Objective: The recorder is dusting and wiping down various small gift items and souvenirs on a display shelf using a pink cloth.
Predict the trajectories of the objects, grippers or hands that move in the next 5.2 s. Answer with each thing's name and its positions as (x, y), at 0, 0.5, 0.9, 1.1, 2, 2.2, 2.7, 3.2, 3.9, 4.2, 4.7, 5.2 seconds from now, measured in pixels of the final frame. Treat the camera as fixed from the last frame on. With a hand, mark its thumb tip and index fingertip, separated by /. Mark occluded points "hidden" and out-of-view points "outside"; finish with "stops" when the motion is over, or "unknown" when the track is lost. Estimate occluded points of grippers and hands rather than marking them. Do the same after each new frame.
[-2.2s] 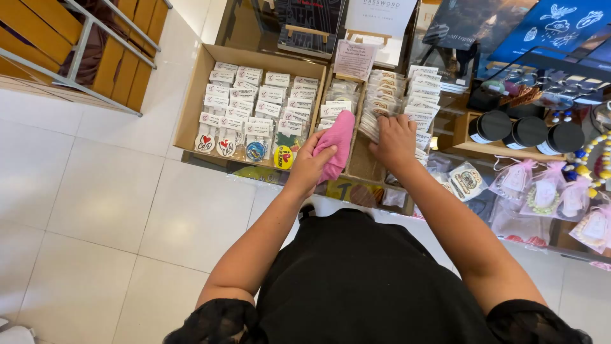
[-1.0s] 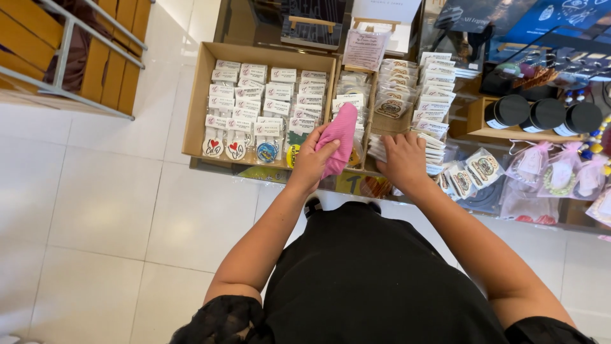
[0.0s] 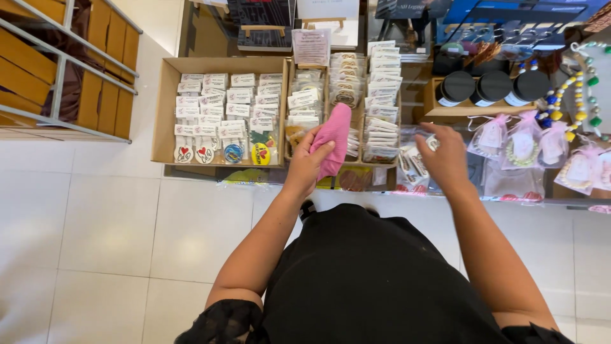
pink cloth: (332, 140) (388, 167) (405, 181) (415, 178) (438, 170) (394, 151) (326, 126) (287, 111) (292, 111) (293, 116) (333, 123) (416, 142)
bagged souvenir with brown emblem: (439, 147) (439, 148) (439, 147) (439, 146) (425, 151) (424, 156) (370, 122) (343, 101) (343, 100) (346, 98) (353, 103) (353, 103)
left hand: (331, 143)/(329, 126) (387, 168)/(382, 152) (408, 182)/(399, 165) (421, 183)/(411, 164) (419, 189)/(438, 169) (388, 171)/(394, 149) (325, 129)/(323, 112) (283, 120)/(283, 98) (287, 121)/(288, 99) (289, 124)/(289, 103) (330, 131)/(327, 109) (417, 147)/(414, 130)
right hand: (415, 140)/(421, 126) (440, 152)/(457, 135) (437, 156)/(451, 142) (444, 147)/(449, 143) (442, 158)/(433, 150) (440, 154)/(431, 148) (384, 123)/(383, 117) (348, 103)/(350, 98) (348, 109)/(347, 103) (347, 107)/(345, 95) (374, 107)/(369, 97) (458, 149)/(470, 138)

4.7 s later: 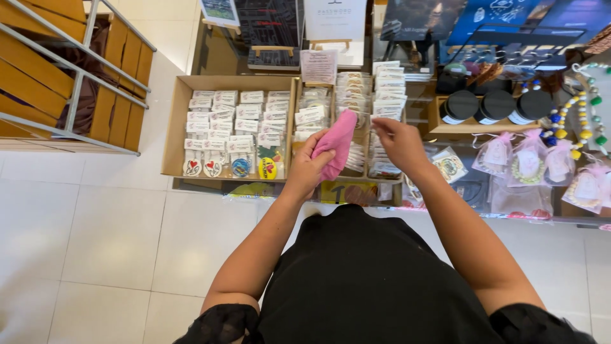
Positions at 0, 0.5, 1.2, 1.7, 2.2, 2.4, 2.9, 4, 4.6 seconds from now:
pink cloth: (335, 144) (416, 166) (437, 186) (444, 180) (436, 163) (428, 169) (402, 162) (303, 147) (297, 146)
bagged souvenir with teal emblem: (449, 165) (449, 165) (472, 178) (470, 176) (451, 166) (435, 171) hidden (360, 123) (358, 121)
left hand: (332, 152)/(331, 130) (418, 171)/(415, 153) (438, 191)/(431, 172) (444, 185)/(439, 167) (425, 185)/(434, 162) (417, 194)/(432, 174) (385, 181)/(402, 163) (300, 155)/(298, 133) (295, 153)/(296, 133)
right hand: (376, 130)/(372, 120) (460, 173)/(472, 162) (460, 185)/(472, 179) (453, 181)/(469, 175) (453, 163)/(448, 161) (431, 161)/(422, 157) (395, 162)/(388, 152) (371, 127)/(376, 118) (367, 125)/(372, 117)

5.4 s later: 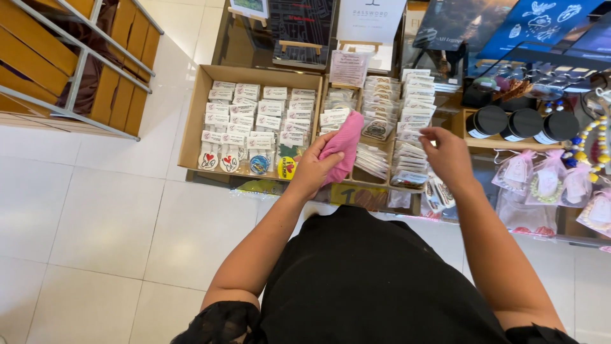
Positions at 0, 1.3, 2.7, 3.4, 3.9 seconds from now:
pink cloth: (343, 146) (439, 189) (410, 173) (320, 134) (313, 135)
bagged souvenir with brown emblem: (442, 193) (442, 196) (416, 166) (375, 132) (375, 131)
left hand: (342, 155)/(341, 134) (442, 195)/(435, 177) (412, 170)/(415, 149) (318, 143)/(317, 120) (310, 143)/(312, 122)
right hand: (421, 139)/(423, 131) (453, 194)/(461, 193) (432, 165)/(426, 155) (382, 137)/(384, 129) (386, 133)/(390, 126)

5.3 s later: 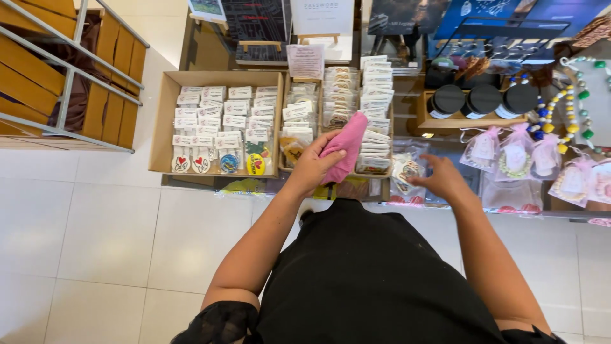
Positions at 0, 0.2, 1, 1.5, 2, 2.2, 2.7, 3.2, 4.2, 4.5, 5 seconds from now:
pink cloth: (345, 147) (373, 156) (417, 174) (426, 179) (363, 182) (326, 148) (274, 136) (275, 137) (317, 150) (363, 157) (388, 171)
bagged souvenir with brown emblem: (409, 171) (412, 172) (420, 177) (418, 164) (382, 164) (369, 147) (334, 126) (333, 125) (342, 126) stops
left hand: (343, 152)/(344, 134) (373, 162)/(372, 143) (409, 195)/(418, 173) (410, 199)/(424, 183) (366, 172)/(370, 155) (322, 153)/(324, 132) (270, 141)/(269, 120) (271, 143)/(270, 122) (314, 157)/(313, 135) (360, 165)/(361, 143) (387, 178)/(384, 158)
right hand: (408, 182)/(422, 157) (411, 185)/(423, 162) (423, 172)/(415, 169) (426, 170)/(419, 166) (394, 162)/(389, 156) (382, 145)/(380, 142) (342, 127)/(345, 120) (343, 128)/(344, 122) (390, 126)/(386, 120) (417, 164)/(426, 155) (410, 170)/(423, 164)

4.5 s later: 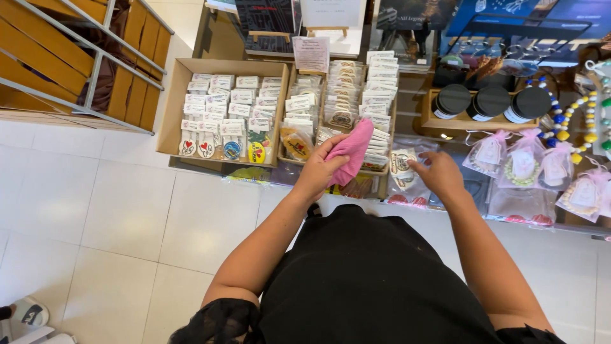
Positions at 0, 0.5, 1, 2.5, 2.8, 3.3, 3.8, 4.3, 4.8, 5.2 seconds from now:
pink cloth: (351, 151) (376, 167) (383, 168) (307, 129) (264, 124) (259, 121) (287, 124) (338, 143) (376, 161) (414, 171)
bagged souvenir with dark emblem: (403, 163) (404, 163) (419, 159) (361, 138) (331, 117) stops
bagged souvenir with brown emblem: hidden (403, 175) (403, 175) (403, 175) (403, 175) (403, 175) (405, 171) (406, 166) (418, 166) (417, 156)
left hand: (347, 158)/(351, 137) (373, 173)/(373, 153) (381, 178)/(380, 158) (299, 135)/(300, 115) (258, 131)/(257, 112) (253, 128)/(253, 109) (281, 130)/(283, 111) (334, 148)/(336, 129) (375, 170)/(375, 152) (407, 196)/(425, 173)
right hand: (412, 162)/(423, 155) (404, 168)/(420, 164) (426, 155)/(420, 156) (369, 141)/(371, 131) (339, 120)/(340, 111) (335, 122)/(334, 117) (355, 117)/(354, 110) (401, 173)/(427, 158) (418, 169)/(421, 164) (426, 162)/(416, 157)

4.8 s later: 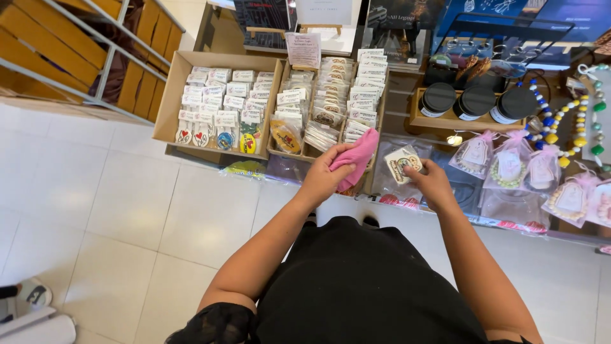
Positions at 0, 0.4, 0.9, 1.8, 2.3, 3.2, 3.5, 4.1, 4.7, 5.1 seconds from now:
pink cloth: (356, 158) (395, 170) (410, 169) (265, 114) (253, 113) (264, 120) (264, 124) (279, 128) (353, 123) (370, 138)
bagged souvenir with brown emblem: (404, 165) (400, 155) (373, 142) (324, 118) (324, 121) (330, 120) stops
bagged cream souvenir with red heart: hidden hidden hidden hidden hidden hidden (332, 128) (345, 114) (375, 141) (397, 153)
left hand: (354, 166)/(355, 149) (387, 195)/(405, 172) (386, 188)/(411, 177) (260, 123)/(261, 103) (249, 122)/(250, 102) (259, 129)/(261, 110) (258, 131)/(260, 113) (274, 136)/(277, 117) (336, 150)/(350, 129) (350, 157)/(368, 140)
right hand: (405, 169)/(409, 165) (411, 162)/(402, 157) (403, 174)/(397, 168) (332, 120)/(335, 112) (328, 123)/(329, 119) (332, 131)/(334, 127) (332, 127)/(335, 125) (358, 111)/(345, 103) (382, 139)/(372, 132) (406, 155)/(399, 141)

